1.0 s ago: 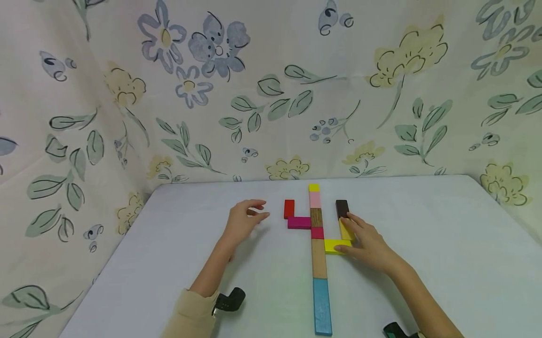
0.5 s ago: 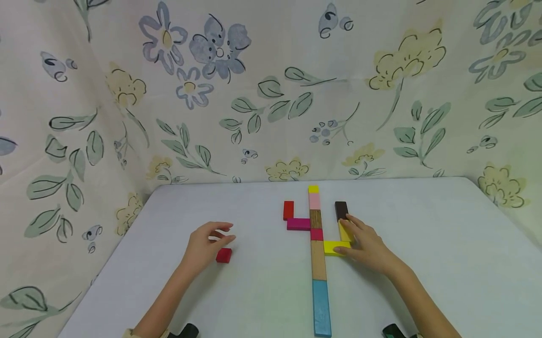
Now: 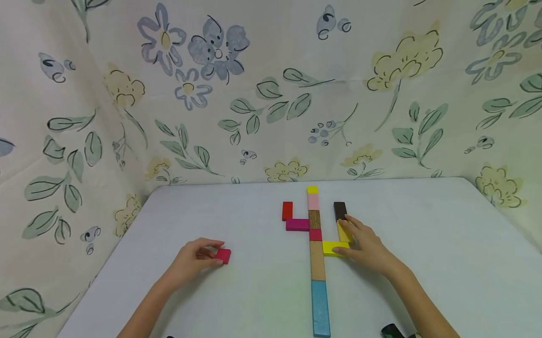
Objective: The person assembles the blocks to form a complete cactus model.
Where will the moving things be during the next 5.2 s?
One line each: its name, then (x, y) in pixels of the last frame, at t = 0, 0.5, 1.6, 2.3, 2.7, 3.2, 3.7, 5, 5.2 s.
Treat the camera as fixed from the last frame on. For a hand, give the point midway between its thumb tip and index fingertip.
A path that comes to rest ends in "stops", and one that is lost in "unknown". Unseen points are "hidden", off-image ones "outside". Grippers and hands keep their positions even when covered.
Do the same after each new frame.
small pinkish-red square block: (223, 255) (224, 255) (255, 215) (273, 197) (280, 193) (285, 192) (287, 194) stops
left hand: (221, 255) (223, 258) (253, 216) (273, 196) (281, 192) (285, 191) stops

